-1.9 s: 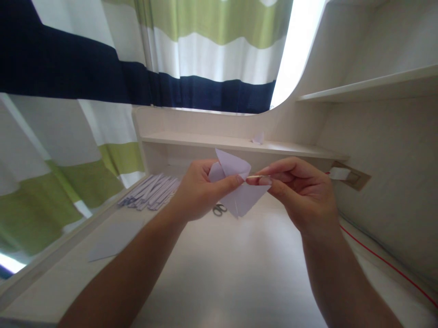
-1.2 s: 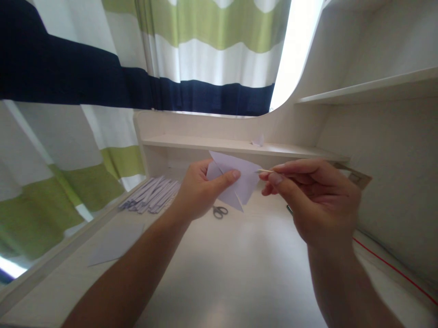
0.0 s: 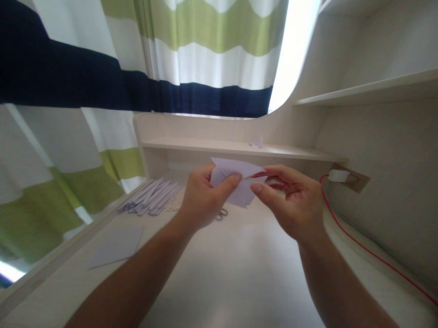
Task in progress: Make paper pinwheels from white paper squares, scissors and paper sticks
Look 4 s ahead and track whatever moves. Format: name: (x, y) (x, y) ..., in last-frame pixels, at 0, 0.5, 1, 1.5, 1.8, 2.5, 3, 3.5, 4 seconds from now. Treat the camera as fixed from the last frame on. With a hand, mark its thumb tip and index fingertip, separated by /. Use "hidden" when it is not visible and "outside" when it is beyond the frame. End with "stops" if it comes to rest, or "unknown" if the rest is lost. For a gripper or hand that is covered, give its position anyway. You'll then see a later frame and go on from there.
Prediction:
white cut paper square (pinwheel): (237, 182) (236, 205) (238, 210) (240, 218) (241, 218) (239, 217) (234, 219) (236, 227) (233, 229)
thin toothpick-like stick: (255, 176) (250, 183) (247, 188) (247, 191) (248, 190) (248, 188) (253, 187) (252, 191) (250, 198)
left hand: (244, 175)/(242, 176) (239, 184)/(240, 176) (240, 189)/(241, 193) (241, 194)/(243, 197) (242, 193)/(243, 197) (243, 192)/(243, 192) (241, 191)/(240, 190) (245, 197)/(242, 193) (247, 201)/(242, 198)
right hand: (249, 183)/(253, 174) (248, 187)/(248, 193) (247, 192)/(245, 196) (247, 196)/(247, 201) (248, 196)/(247, 201) (247, 191)/(247, 196) (256, 186)/(252, 185) (256, 189)/(255, 188) (255, 195)/(256, 194)

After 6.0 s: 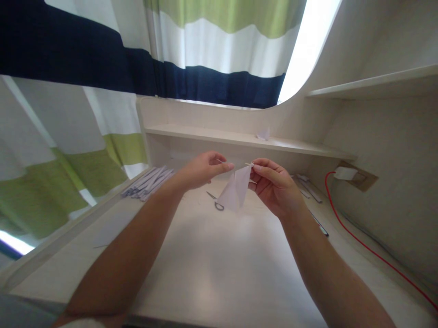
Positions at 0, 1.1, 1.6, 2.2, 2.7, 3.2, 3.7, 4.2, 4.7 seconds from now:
white cut paper square (pinwheel): (235, 190) (239, 184) (239, 187) (235, 191) (234, 192) (230, 197) (226, 197) (223, 196) (224, 192)
thin toothpick-like stick: (249, 164) (258, 165) (257, 166) (255, 169) (256, 169) (254, 172) (255, 175) (253, 177) (250, 177)
left hand: (237, 165)/(228, 163) (242, 164)/(241, 169) (249, 168)/(246, 173) (249, 169)/(247, 174) (248, 172)/(244, 177) (248, 174)/(244, 179) (248, 176)/(243, 182) stops
right hand: (254, 167)/(254, 164) (264, 166)/(267, 162) (263, 167)/(266, 164) (259, 171)/(263, 167) (259, 170)/(263, 168) (258, 172)/(261, 170) (258, 176)/(260, 173) (256, 179)/(258, 176) (252, 180)/(255, 177)

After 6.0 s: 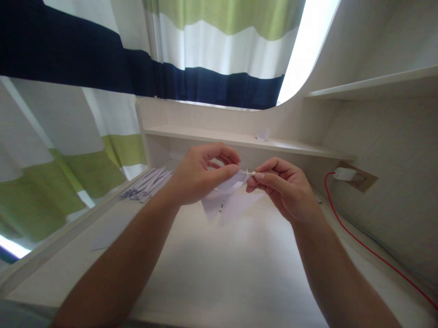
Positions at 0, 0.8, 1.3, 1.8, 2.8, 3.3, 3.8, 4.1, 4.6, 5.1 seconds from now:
white cut paper square (pinwheel): (228, 196) (227, 189) (230, 192) (231, 194) (233, 170) (236, 171) (237, 180) (235, 182) (235, 185) (233, 187)
thin toothpick-like stick: (249, 173) (246, 173) (245, 174) (242, 176) (250, 165) (251, 164) (252, 166) (248, 170) stops
left hand: (239, 168)/(239, 166) (237, 175)/(238, 178) (236, 174)/(237, 177) (239, 176)/(241, 179) (222, 152)/(213, 161) (224, 157)/(224, 156) (232, 164)/(239, 167) (236, 167)/(243, 169) (236, 169)/(244, 173) (235, 169)/(243, 175)
right hand: (255, 174)/(259, 174) (249, 176)/(253, 175) (246, 178)/(251, 175) (241, 181)/(246, 179) (257, 161)/(258, 161) (259, 161)/(259, 162) (256, 171)/(260, 167) (252, 175)/(255, 170) (252, 175)/(255, 172) (251, 177)/(253, 173)

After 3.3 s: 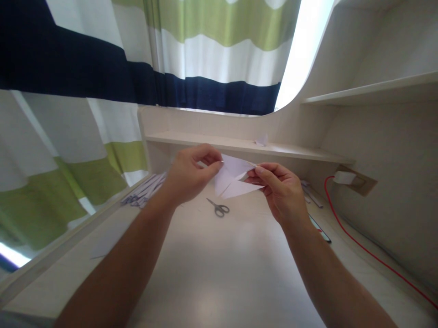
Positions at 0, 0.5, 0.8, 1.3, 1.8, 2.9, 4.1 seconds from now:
white cut paper square (pinwheel): (234, 177) (235, 186) (234, 189) (233, 191) (231, 194) (226, 200) (224, 202)
thin toothpick-like stick: (249, 170) (249, 173) (245, 176) (244, 177) (244, 178) (241, 182) (245, 186)
left hand: (223, 164)/(222, 163) (230, 171)/(237, 173) (234, 173)/(240, 176) (233, 176)/(241, 180) (233, 176)/(240, 181) (232, 181)/(234, 187) (235, 184)/(227, 187)
right hand: (256, 167)/(257, 168) (253, 177)/(257, 174) (250, 181)/(253, 177) (249, 181)/(252, 178) (249, 183)/(251, 180) (247, 188)/(246, 185) (246, 188)/(249, 186)

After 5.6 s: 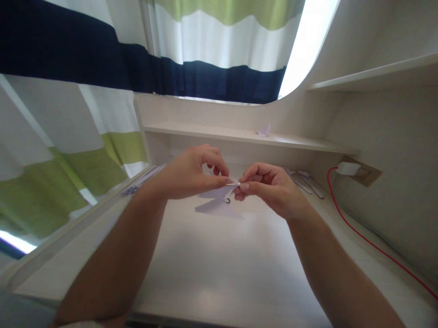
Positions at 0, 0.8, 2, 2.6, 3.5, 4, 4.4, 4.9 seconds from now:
white cut paper square (pinwheel): (220, 198) (219, 205) (235, 157) (234, 154) (236, 154) (237, 160) (244, 157) (250, 153)
thin toothpick-like stick: (233, 184) hidden (246, 163) (244, 164) (244, 165) (244, 165) (249, 162) (252, 159)
left hand: (232, 182)/(227, 183) (228, 187)/(227, 190) (223, 154)/(226, 147) (223, 146)/(228, 138) (230, 146)/(230, 148) (239, 155)/(234, 146) (243, 159)/(240, 155) (249, 160)/(247, 155)
right hand: (239, 187)/(243, 185) (236, 205)/(228, 195) (252, 167)/(251, 161) (251, 167)/(250, 163) (247, 169)/(247, 165) (250, 167)/(249, 163) (253, 164)/(252, 160) (256, 160)/(257, 157)

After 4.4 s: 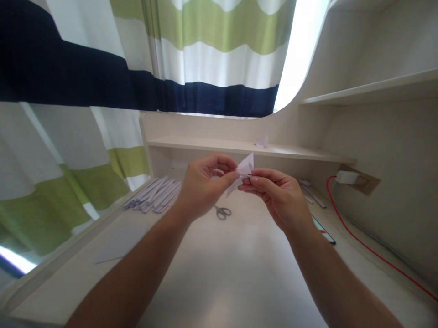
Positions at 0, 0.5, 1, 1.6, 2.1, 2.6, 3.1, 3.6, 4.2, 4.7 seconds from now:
white cut paper square (pinwheel): (241, 171) (247, 167) (249, 169) (248, 169) (249, 168) (250, 168) (252, 167) (248, 166) (246, 165) (244, 166)
left hand: (240, 173)/(237, 170) (246, 174)/(244, 169) (239, 175)/(242, 173) (242, 173)/(243, 175) (238, 173)/(242, 175) (239, 174)/(242, 177) (242, 176)/(243, 180) (240, 177)/(245, 175) (237, 173)/(242, 176) (239, 174)/(242, 178)

